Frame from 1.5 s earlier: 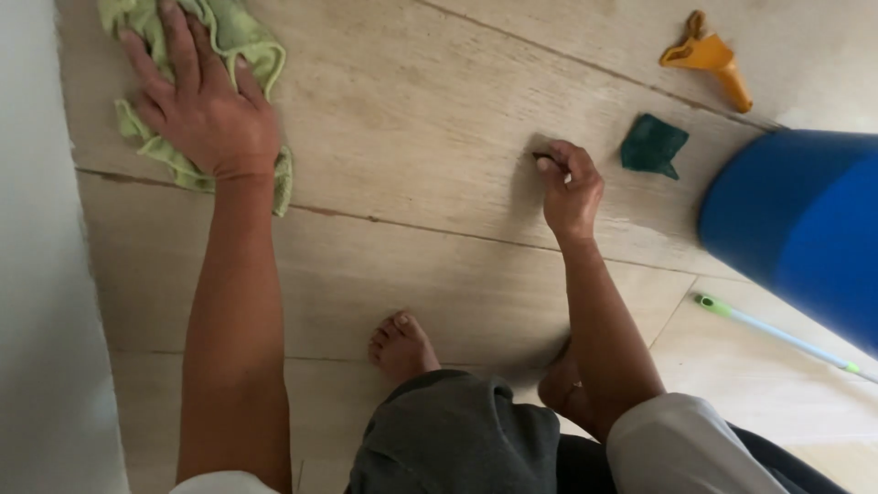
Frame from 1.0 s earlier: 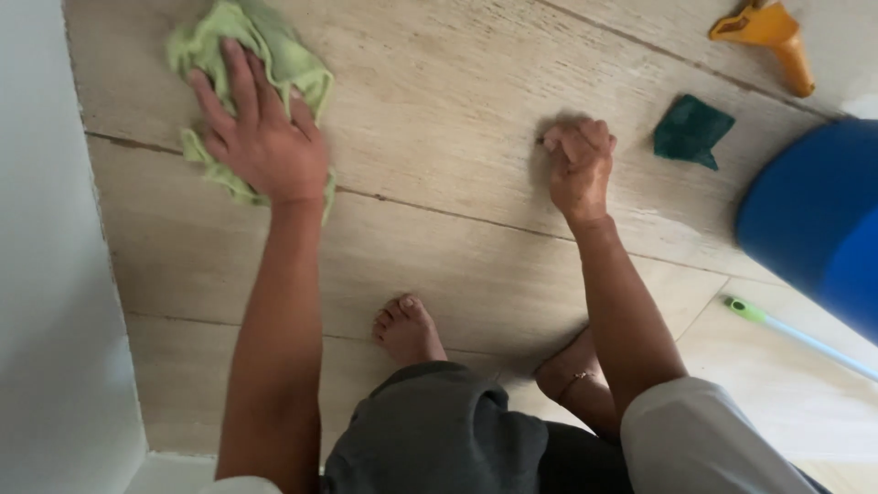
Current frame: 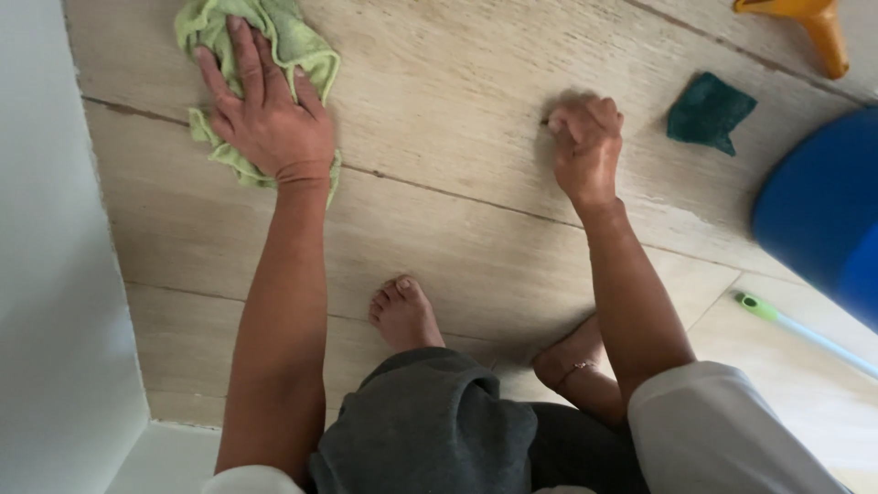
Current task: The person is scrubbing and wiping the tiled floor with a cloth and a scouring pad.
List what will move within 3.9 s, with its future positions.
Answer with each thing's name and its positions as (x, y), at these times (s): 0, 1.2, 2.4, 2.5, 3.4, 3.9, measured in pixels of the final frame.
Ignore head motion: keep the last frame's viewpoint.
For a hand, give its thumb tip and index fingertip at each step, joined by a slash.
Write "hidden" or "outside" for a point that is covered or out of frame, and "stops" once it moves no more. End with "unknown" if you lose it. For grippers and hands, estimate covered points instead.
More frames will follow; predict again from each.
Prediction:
right hand: (567, 126)/(555, 122) (569, 125)/(557, 124) (567, 128)/(554, 124) (568, 124)/(553, 118) (551, 113)/(543, 115) (557, 115)/(547, 114)

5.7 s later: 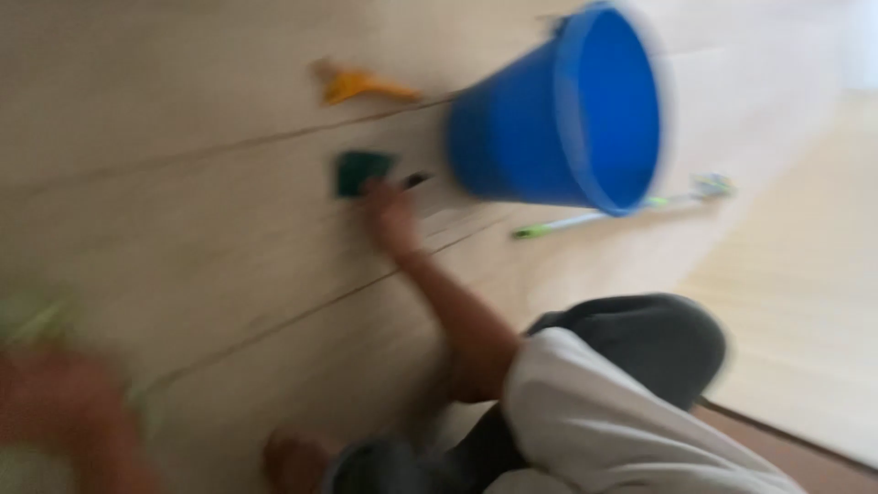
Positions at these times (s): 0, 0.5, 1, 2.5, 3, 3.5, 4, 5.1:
light green cloth: hidden (9, 376) (5, 374) outside outside outside outside outside
dark green scouring pad: (362, 173) (306, 273) (307, 260) (135, 296) (302, 214) (388, 159) (372, 173) (375, 145)
right hand: (361, 209)/(364, 189) (337, 296)/(312, 279) (336, 279)/(317, 267) (190, 301)/(166, 288) (327, 233)/(322, 215) (384, 195)/(382, 184) (382, 198)/(378, 193) (387, 162)/(387, 163)

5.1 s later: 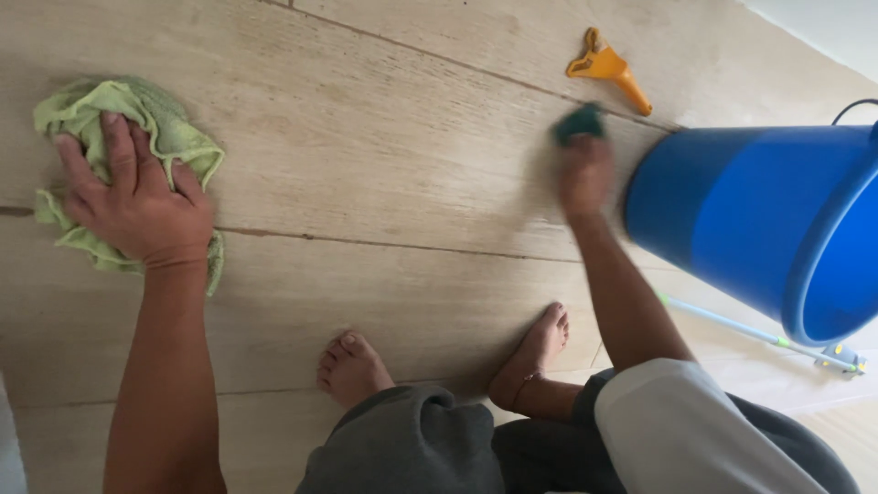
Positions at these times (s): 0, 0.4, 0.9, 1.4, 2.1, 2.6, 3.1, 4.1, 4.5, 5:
light green cloth: (128, 165) (125, 165) (177, 166) (416, 198) (21, 118) (10, 115) (9, 112) (14, 111) (9, 106) (12, 113)
dark green scouring pad: (579, 126) (609, 122) (529, 218) (569, 234) (500, 186) (424, 208) (385, 174) (415, 156) (260, 107) (398, 152)
left hand: (163, 179)/(134, 144) (161, 179)/(131, 142) (227, 153)/(163, 121) (436, 211)/(453, 180) (72, 126)/(23, 85) (67, 115)/(9, 72) (63, 116)/(6, 71) (66, 116)/(6, 71) (63, 111)/(5, 68) (63, 118)/(7, 77)
right hand: (573, 147)/(572, 148) (586, 142)/(581, 146) (517, 238)/(520, 228) (552, 248)/(564, 231) (483, 206)/(482, 183) (424, 225)/(415, 199) (395, 200)/(376, 161) (412, 182)/(409, 145) (296, 159)/(266, 106) (388, 191)/(394, 155)

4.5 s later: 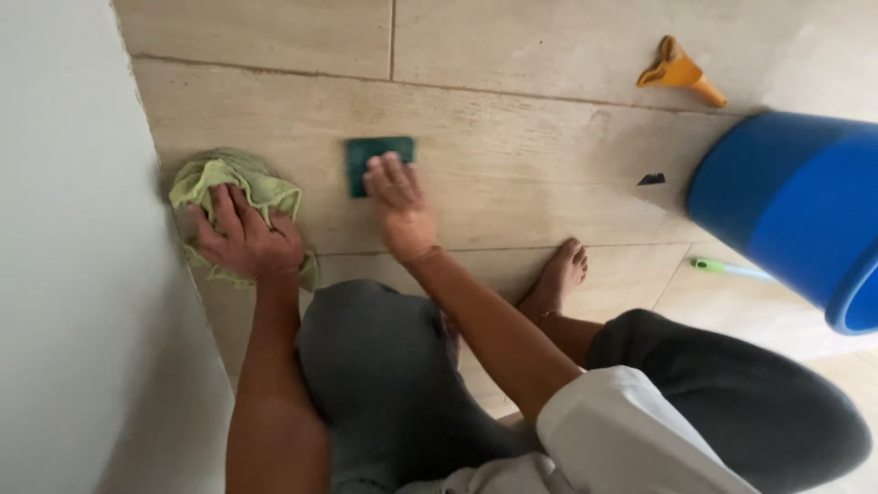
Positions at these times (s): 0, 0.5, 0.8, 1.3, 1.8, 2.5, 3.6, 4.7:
dark green scouring pad: (379, 165) (483, 176) (473, 175) (391, 171) (409, 169) (398, 167) (379, 140) (450, 171)
left hand: (267, 209)/(230, 186) (266, 213)/(230, 190) (265, 216)/(229, 190) (271, 215)/(234, 191) (273, 210)/(232, 190) (271, 218)/(234, 192) outside (280, 387)/(261, 367)
right hand: (406, 199)/(386, 168) (475, 208)/(481, 181) (480, 202)/(474, 176) (415, 205)/(409, 174) (421, 206)/(420, 171) (413, 205)/(408, 172) (400, 158)/(384, 127) (465, 172)/(457, 171)

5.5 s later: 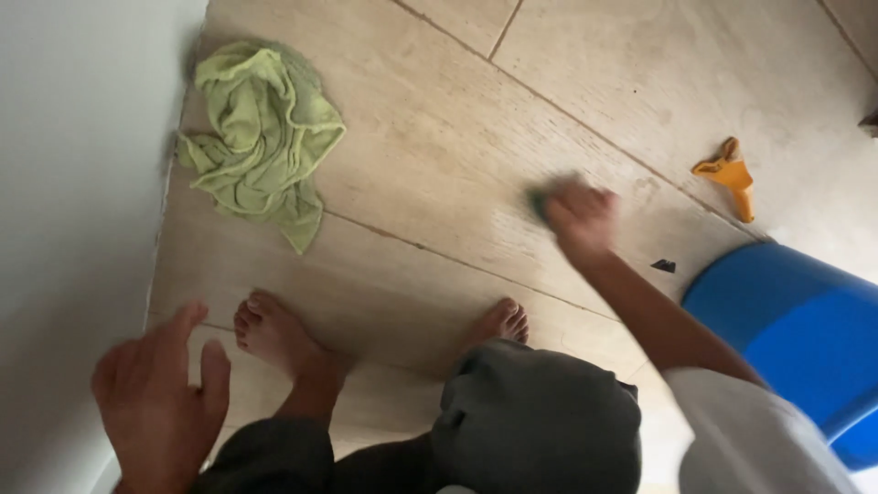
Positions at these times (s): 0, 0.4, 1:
dark green scouring pad: (545, 202) (422, 155) (731, 284)
left hand: (220, 342)/(202, 310) (278, 335)/(270, 295) (325, 143)/(314, 89)
right hand: (552, 206)/(546, 206) (447, 164)/(442, 163) (727, 281)/(737, 291)

